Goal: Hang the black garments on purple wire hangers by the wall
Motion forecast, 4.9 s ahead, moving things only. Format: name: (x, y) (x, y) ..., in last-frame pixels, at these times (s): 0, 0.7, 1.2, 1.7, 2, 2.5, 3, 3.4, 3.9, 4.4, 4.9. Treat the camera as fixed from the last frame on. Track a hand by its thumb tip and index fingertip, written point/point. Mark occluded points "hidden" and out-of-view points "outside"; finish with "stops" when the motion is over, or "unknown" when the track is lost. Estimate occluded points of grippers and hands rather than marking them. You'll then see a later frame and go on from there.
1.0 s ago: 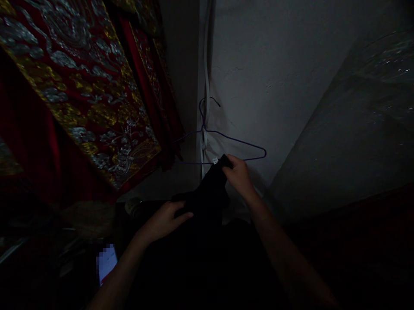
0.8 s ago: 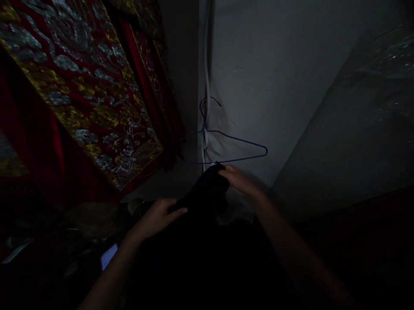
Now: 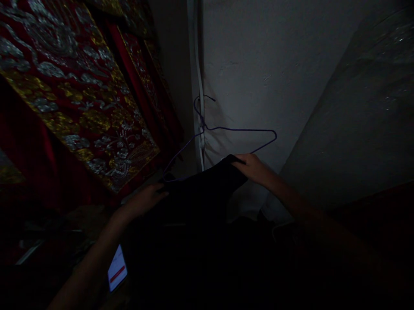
black garment: (197, 202) (209, 189) (221, 189) (209, 183) (224, 172) (182, 200) (194, 195) (202, 178) (199, 176) (202, 185) (203, 187)
purple wire hanger: (210, 139) (207, 139) (203, 135) (200, 135) (194, 123) (174, 161) (218, 149) (218, 129) (207, 127) (208, 132) (208, 132)
left hand: (169, 192)/(169, 193) (170, 155)/(178, 148) (175, 146)/(179, 144) (174, 139)/(171, 143) (179, 135)/(178, 135) (191, 148)/(196, 158) (173, 180)/(182, 187) (187, 192)/(181, 185) (191, 195)/(181, 187) (194, 209)/(190, 205) (194, 211)/(191, 208)
right hand: (230, 162)/(232, 170) (259, 152)/(259, 139) unknown

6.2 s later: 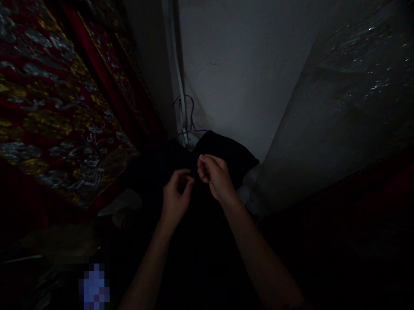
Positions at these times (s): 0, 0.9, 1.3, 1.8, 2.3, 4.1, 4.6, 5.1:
black garment: (197, 194) (193, 185) (193, 221) (204, 203) (192, 203) (196, 187) (210, 183) (180, 223)
purple wire hanger: (192, 132) (192, 132) (192, 132) (192, 132) (204, 137) (190, 133) (197, 118) (156, 195)
left hand: (192, 179)/(191, 171) (140, 204)/(138, 206) (187, 197)/(187, 199) (193, 219)/(194, 221) (160, 198)/(156, 201) (145, 151)/(150, 150) (168, 146)/(174, 140) (152, 203)/(151, 213)
right hand: (199, 154)/(199, 165) (192, 208)/(195, 221) (192, 211)/(191, 202) (207, 168)/(198, 161) (219, 160)/(225, 170) (243, 148)/(238, 157) (254, 158)/(252, 171) (206, 187)/(204, 175)

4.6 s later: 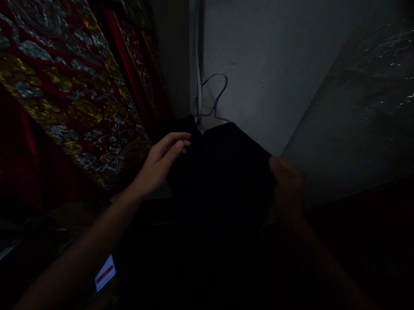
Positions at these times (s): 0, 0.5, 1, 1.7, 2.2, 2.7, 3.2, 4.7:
black garment: (220, 181) (190, 214) (196, 179) (198, 177) (197, 180) (197, 182) (195, 179) (199, 183)
purple wire hanger: (212, 118) (170, 186) (188, 128) (196, 132) stops
left hand: (185, 142)/(190, 137) (167, 193)/(164, 202) (169, 168)/(174, 163) (195, 209)/(189, 197) (194, 219)/(197, 213) (196, 219)/(198, 218) (196, 216)/(196, 218) unknown
right hand: (267, 161)/(263, 174) (215, 185)/(214, 173) (241, 132)/(240, 135) (240, 179)/(242, 177) (198, 214)/(200, 221) (198, 217)/(203, 221) (203, 183)/(205, 188) (203, 201)/(205, 207)

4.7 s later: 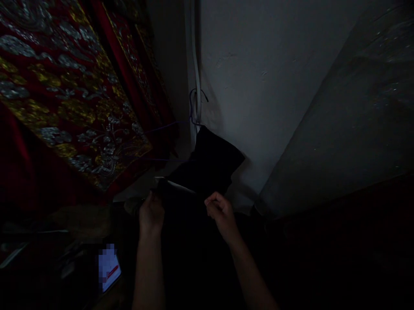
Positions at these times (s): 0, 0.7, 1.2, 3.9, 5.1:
black garment: (201, 181) (200, 216) (190, 206) (201, 178) (194, 182)
purple wire hanger: (193, 129) (193, 129) (193, 129) (195, 125) (224, 134)
right hand: (205, 199)/(207, 205) (206, 202)/(198, 207) (207, 152)/(207, 161) (260, 136)/(246, 140) (234, 171)/(244, 147)

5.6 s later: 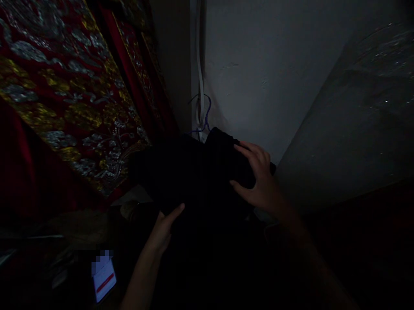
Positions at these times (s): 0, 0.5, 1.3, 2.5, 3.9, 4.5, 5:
black garment: (197, 185) (195, 183) (193, 185) (201, 177) (214, 178) (198, 221) (215, 206)
left hand: (183, 202)/(174, 195) (188, 216)/(186, 215) (178, 212)/(165, 207) (202, 195)/(204, 185) (154, 174)/(154, 177) (196, 202)/(194, 201) (203, 221)/(206, 218)
right hand: (230, 180)/(233, 151) (196, 221)/(200, 232) (207, 215)/(209, 229) (210, 163)/(209, 177) (209, 211)/(215, 227) (203, 224)/(203, 212) (220, 179)/(213, 181)

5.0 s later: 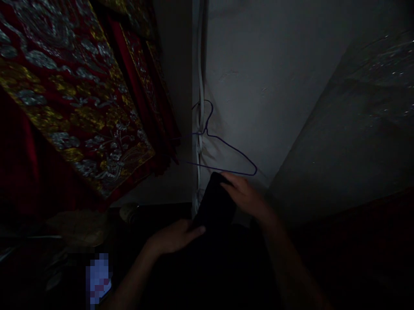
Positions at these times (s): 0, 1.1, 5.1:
black garment: (213, 211) (210, 202) (221, 208)
purple wire hanger: (207, 145) (220, 144) (204, 130)
left hand: (201, 226)/(204, 223) (173, 183)/(163, 192) (198, 150)/(205, 144)
right hand: (218, 183)/(212, 185) (238, 162)/(244, 174) (241, 230)/(231, 195)

